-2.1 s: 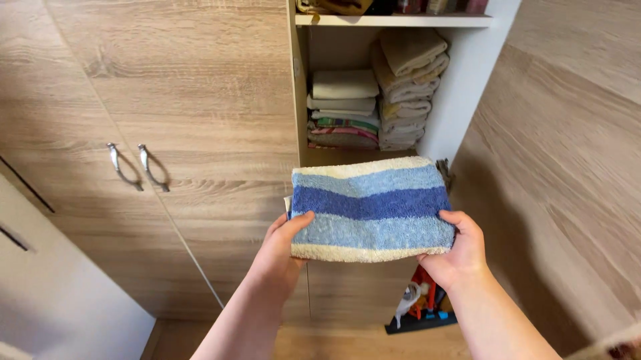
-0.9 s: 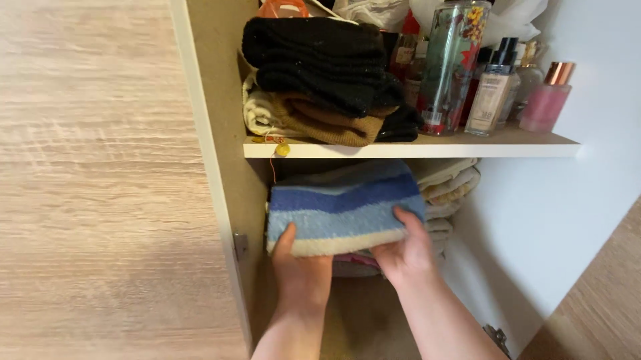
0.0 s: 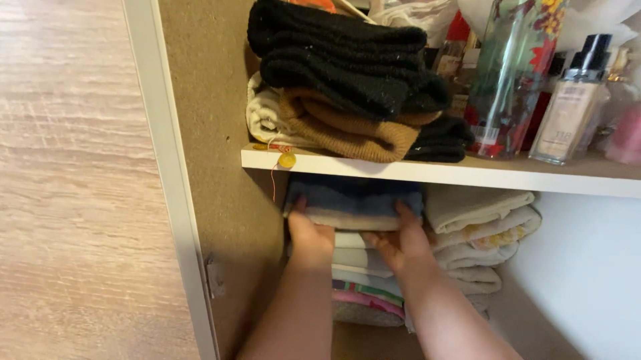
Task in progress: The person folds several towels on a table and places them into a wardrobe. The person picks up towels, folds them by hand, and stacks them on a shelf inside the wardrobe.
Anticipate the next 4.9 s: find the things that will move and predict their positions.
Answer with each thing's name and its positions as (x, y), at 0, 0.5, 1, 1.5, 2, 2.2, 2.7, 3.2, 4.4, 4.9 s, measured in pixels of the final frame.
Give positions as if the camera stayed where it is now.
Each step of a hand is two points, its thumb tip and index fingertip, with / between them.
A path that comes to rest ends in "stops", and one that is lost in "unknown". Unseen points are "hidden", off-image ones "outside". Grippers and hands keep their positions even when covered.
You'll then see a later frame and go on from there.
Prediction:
blue and cream striped towel: (354, 203) (352, 206) (353, 210) (349, 211) (348, 214) (347, 213) (348, 221) (348, 221) hidden hidden
left hand: (302, 190)/(308, 185) (305, 202)/(305, 205) (337, 230)/(341, 234) (340, 218)/(328, 204) (337, 227)/(330, 215) (345, 235)/(337, 229) (392, 286)/(394, 286) outside unknown
right hand: (396, 201)/(385, 206) (388, 206)/(382, 217) (376, 219)/(384, 207) (364, 207)/(368, 200) (369, 212)/(372, 200) (370, 222)/(371, 204) (427, 295)/(414, 279) outside unknown

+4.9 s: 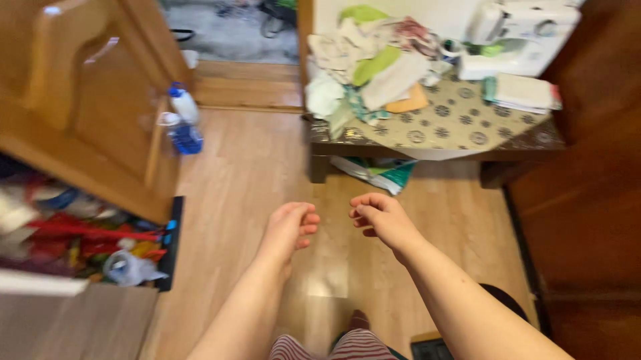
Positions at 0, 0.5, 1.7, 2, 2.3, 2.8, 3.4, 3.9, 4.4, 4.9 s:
plain cream folded towel: (523, 92) (523, 92) (523, 92) (523, 92) (523, 92) (522, 90) (543, 68) (540, 49) (522, 44) (500, 53)
left hand: (307, 208)/(313, 209) (400, 120)/(417, 136) (482, 46)/(483, 52) (508, 55)/(506, 61) (515, 61)/(511, 67) (514, 83)/(496, 89) (537, 56)/(522, 69) (525, 36)/(519, 47) (502, 45)/(498, 50) (500, 63)/(486, 66)
right hand: (359, 207)/(352, 205) (491, 160)/(480, 159) (560, 98)/(555, 98) (559, 98)/(556, 103) (555, 101)/(552, 105) (540, 99)/(547, 107) (557, 72)/(556, 81) (565, 53)/(555, 60) (550, 35)/(534, 41) (521, 34)/(498, 46)

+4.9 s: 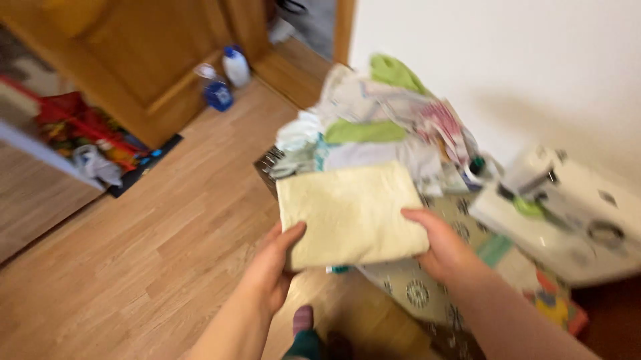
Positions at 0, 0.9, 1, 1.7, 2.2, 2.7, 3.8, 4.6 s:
plain cream folded towel: (351, 215) outside outside outside outside outside outside outside
left hand: (304, 226)/(308, 216) outside outside outside outside outside outside outside
right hand: (403, 211)/(390, 204) outside outside outside outside outside outside outside

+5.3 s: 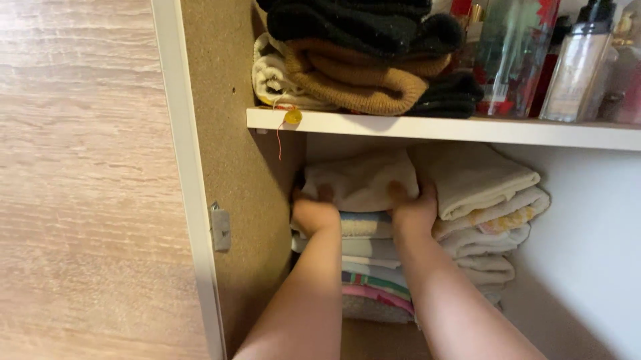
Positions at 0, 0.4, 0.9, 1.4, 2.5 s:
left hand: (327, 184)/(309, 196) (314, 203)/(293, 197) (344, 233)/(317, 225) (403, 311)/(409, 311) unknown
right hand: (392, 174)/(417, 171) (398, 180)/(423, 182) (419, 237)/(425, 234) (454, 329)/(445, 322) unknown

